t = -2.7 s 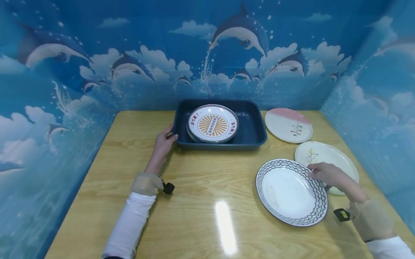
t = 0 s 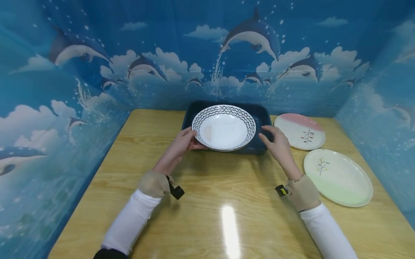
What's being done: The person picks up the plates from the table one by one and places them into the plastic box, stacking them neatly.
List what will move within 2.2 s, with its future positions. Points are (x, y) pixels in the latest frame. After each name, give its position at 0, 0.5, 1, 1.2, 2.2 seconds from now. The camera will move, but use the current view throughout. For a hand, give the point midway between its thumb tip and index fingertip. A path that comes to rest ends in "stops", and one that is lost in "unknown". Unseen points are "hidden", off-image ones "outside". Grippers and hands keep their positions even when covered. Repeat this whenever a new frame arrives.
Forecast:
right hand: (260, 131) (265, 137) stops

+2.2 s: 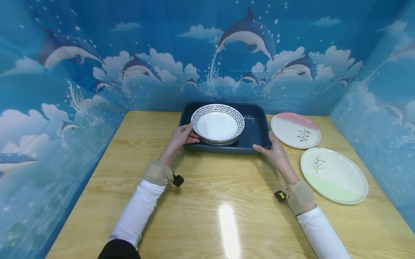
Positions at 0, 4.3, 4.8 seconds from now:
white and green plate with yellow sprig: (334, 176) (300, 150) (275, 145)
left hand: (193, 124) (178, 130) (177, 127)

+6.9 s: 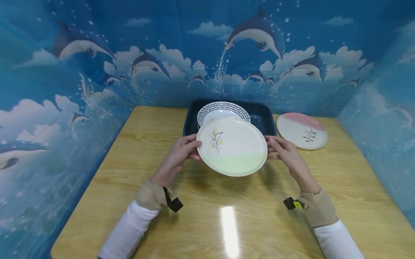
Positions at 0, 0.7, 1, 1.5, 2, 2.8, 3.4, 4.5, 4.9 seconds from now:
white and green plate with yellow sprig: (231, 147) (221, 120) (220, 120) (221, 120) (222, 119) stops
left hand: (201, 138) (195, 117) (197, 118) (197, 117) (200, 117) (201, 117) (190, 119) (185, 125) (185, 125)
right hand: (267, 138) (270, 135) (270, 136) (270, 136) (270, 135) (270, 135) (287, 134) (320, 147) (321, 147)

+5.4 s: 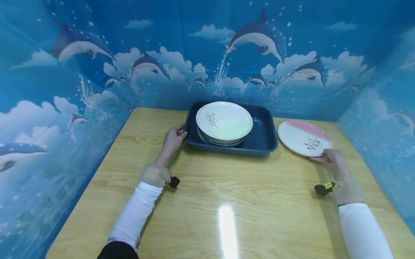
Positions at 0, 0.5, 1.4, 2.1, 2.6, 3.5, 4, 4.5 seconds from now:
white and pink plate with red sprig: hidden hidden (275, 132) (240, 168) (238, 168) (229, 131) (225, 117) (224, 119)
left hand: (185, 127) (185, 127) (192, 125) (206, 155) (206, 155) (198, 127) (200, 115) (201, 117)

